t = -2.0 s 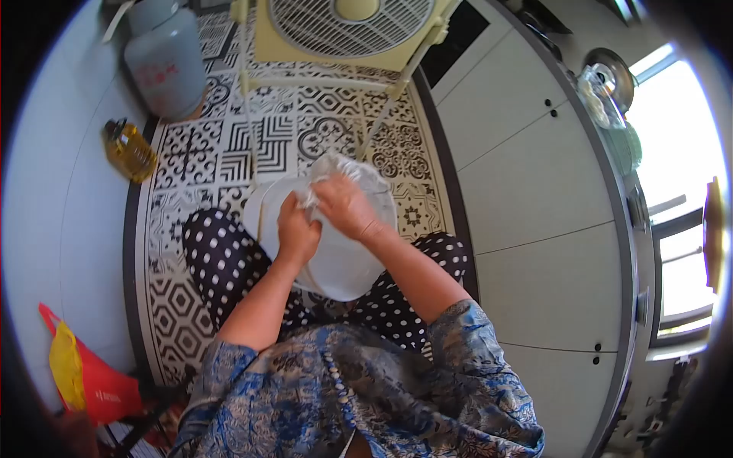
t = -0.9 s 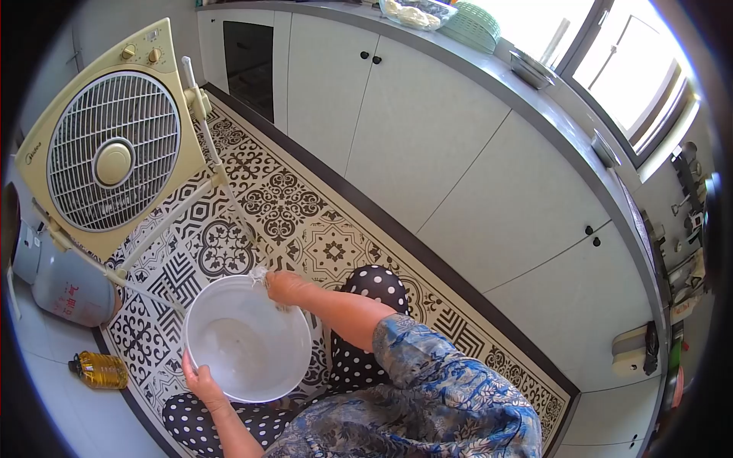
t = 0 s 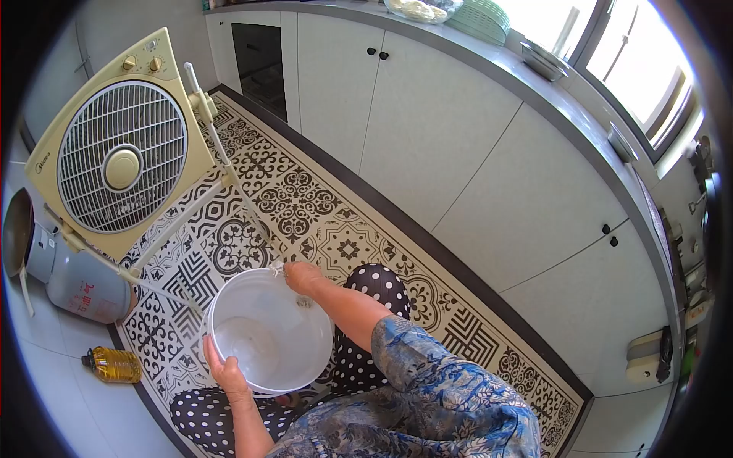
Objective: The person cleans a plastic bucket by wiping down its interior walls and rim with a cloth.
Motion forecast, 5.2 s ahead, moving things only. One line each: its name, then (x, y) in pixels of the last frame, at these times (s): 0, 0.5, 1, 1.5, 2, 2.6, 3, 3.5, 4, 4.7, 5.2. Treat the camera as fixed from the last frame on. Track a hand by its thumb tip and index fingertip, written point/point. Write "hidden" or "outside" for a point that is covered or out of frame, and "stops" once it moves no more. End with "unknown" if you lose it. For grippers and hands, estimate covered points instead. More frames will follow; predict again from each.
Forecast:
white plastic bucket: (269, 331) (273, 322) (273, 335) (262, 324) (274, 333) (273, 321) (267, 315) (265, 312) (268, 328) (264, 340) (263, 340)
white-grey cleaning cloth: (284, 273) (270, 255) (259, 267) (283, 268) (260, 270) (273, 254) (305, 271) (273, 360) (311, 304) (312, 321) (266, 375)
left hand: (232, 358)/(210, 333) (233, 354)/(216, 340) (226, 350)/(213, 323) (222, 350)/(206, 324) (227, 354)/(215, 328) (228, 347)/(211, 324) (222, 334)/(210, 312) (220, 331)/(207, 309) (228, 347)/(212, 324) (236, 349)/(221, 327) (237, 337)/(225, 326)
right hand: (290, 278)/(290, 273) (281, 263)/(281, 257) (269, 274)/(269, 269) (291, 280)/(293, 272) (270, 275)/(267, 267) (286, 262)/(284, 254) (310, 305)/(306, 304) (279, 364)/(283, 357) (317, 331)/(315, 326) (314, 339)/(312, 333) (264, 378)/(258, 375)

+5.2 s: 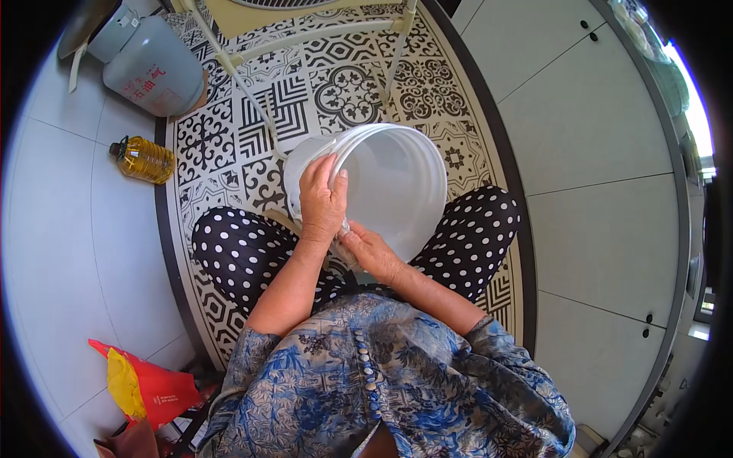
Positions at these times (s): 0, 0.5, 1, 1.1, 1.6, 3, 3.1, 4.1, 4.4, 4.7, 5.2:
white plastic bucket: (369, 192) (363, 191) (357, 198) (355, 198) (355, 201) (364, 207) (364, 205) (371, 201) stops
white-grey cleaning cloth: (344, 231) (346, 241) (357, 162) (345, 178) (357, 170) (414, 156) (409, 143) (398, 131) (417, 140) (381, 138) (417, 142)
left hand: (341, 173)/(334, 156) (339, 172)/(335, 155) (328, 183)/(332, 164) (325, 184)/(330, 164) (335, 189)/(332, 169) (330, 221)/(323, 189) (328, 225)/(319, 194) (313, 191)/(311, 155) (323, 191)/(332, 157) (317, 193)/(327, 158) (318, 193)/(323, 159)
right hand: (342, 233)/(332, 226) (348, 247)/(348, 249) (369, 160)/(355, 159) (352, 183)/(340, 179) (368, 173)/(354, 169) (412, 148)/(419, 140) (405, 144)/(412, 136) (397, 147)/(400, 134) (414, 157)/(424, 147) (363, 157)/(359, 140) (411, 160)/(419, 146)

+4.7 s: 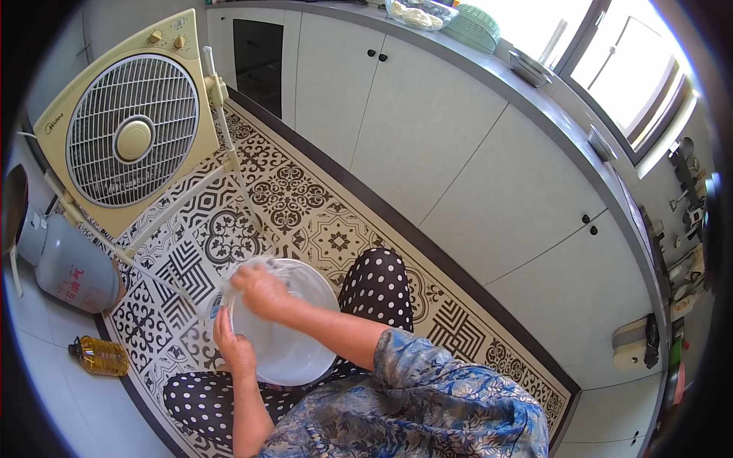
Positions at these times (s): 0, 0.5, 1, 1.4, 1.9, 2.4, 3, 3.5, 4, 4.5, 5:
white-grey cleaning cloth: (252, 271) (282, 258) (236, 278) (290, 259) (235, 281) (291, 261) (263, 255) (225, 284) (255, 270) (241, 281) (275, 267)
left hand: (232, 337)/(224, 308) (232, 336)/(221, 309) (236, 335)/(227, 307) (235, 338)/(224, 311) (236, 336)/(225, 309) (238, 341)/(226, 316) (244, 356)/(229, 335) (229, 337)/(215, 316) (234, 342)/(223, 318) (236, 342)/(225, 315) unknown
right hand: (247, 294)/(238, 282) (285, 274)/(286, 259) (247, 303)/(231, 287) (297, 270)/(296, 254) (245, 306)/(229, 292) (297, 271)/(296, 256) (274, 266)/(271, 255) (237, 304)/(226, 297) (264, 286)/(257, 270) (242, 308)/(229, 295) (277, 277)/(275, 263)

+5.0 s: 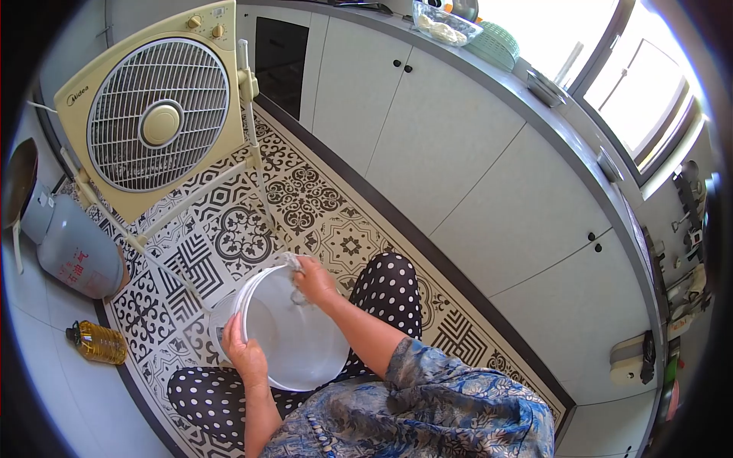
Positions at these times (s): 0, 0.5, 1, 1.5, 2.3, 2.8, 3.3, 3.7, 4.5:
white-grey cleaning cloth: (293, 266) (248, 287) (281, 269) (264, 257) (261, 270) (261, 275) (277, 269) (255, 284) (272, 275)
right hand: (295, 275)/(294, 261) (254, 314)/(241, 302) (288, 279)/(284, 264) (272, 267)/(268, 255) (269, 281)/(263, 266) (265, 291)/(256, 279) (286, 278)/(279, 265) (260, 305)/(248, 290) (283, 284)/(278, 270)

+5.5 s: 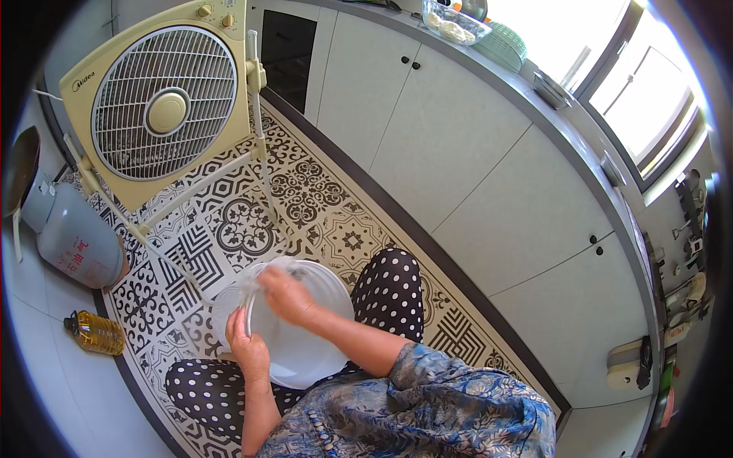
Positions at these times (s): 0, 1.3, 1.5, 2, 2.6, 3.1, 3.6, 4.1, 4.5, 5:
white-grey cleaning cloth: (263, 273) (255, 259) (257, 263) (255, 279) (284, 264) (277, 264) (253, 281) (296, 264) (259, 276) (291, 264)
left hand: (249, 336)/(242, 309) (253, 349)/(235, 322) (259, 349)/(239, 326) (245, 332)/(234, 307) (251, 338)/(243, 311) (251, 338)/(242, 309) (249, 336)/(240, 310) stops
right hand: (270, 293)/(261, 281) (261, 274)/(254, 259) (262, 280)/(255, 265) (260, 302)/(249, 287) (292, 271)/(292, 257) (285, 276)/(283, 261) (258, 308)/(247, 292) (301, 274)/(302, 258) (266, 297)/(257, 281) (296, 273)/(296, 257)

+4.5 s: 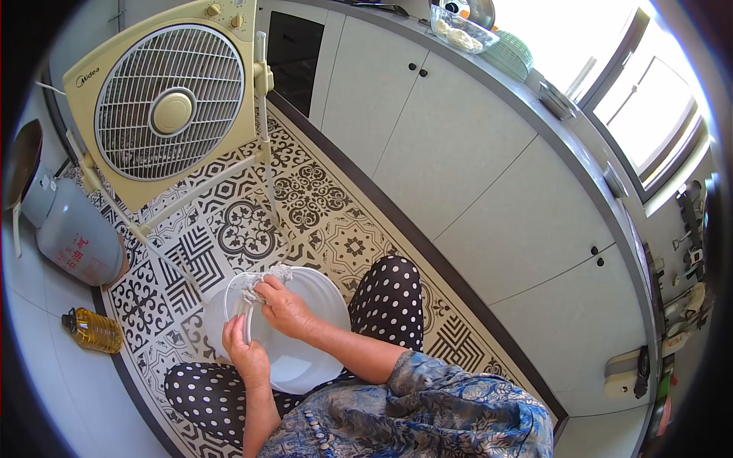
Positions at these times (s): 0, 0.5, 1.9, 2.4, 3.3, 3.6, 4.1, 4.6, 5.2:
white-grey cleaning cloth: (262, 282) (294, 270) (270, 277) (278, 273) (292, 272) (273, 278) (256, 295) (280, 275) (271, 280)
right hand: (269, 303)/(260, 287) (299, 279)/(299, 263) (278, 296)/(271, 277) (288, 285)/(285, 270) (298, 280)/(300, 266) (277, 287)/(277, 272) (253, 317)/(248, 305) (286, 279)/(288, 271) (274, 286)/(275, 275)

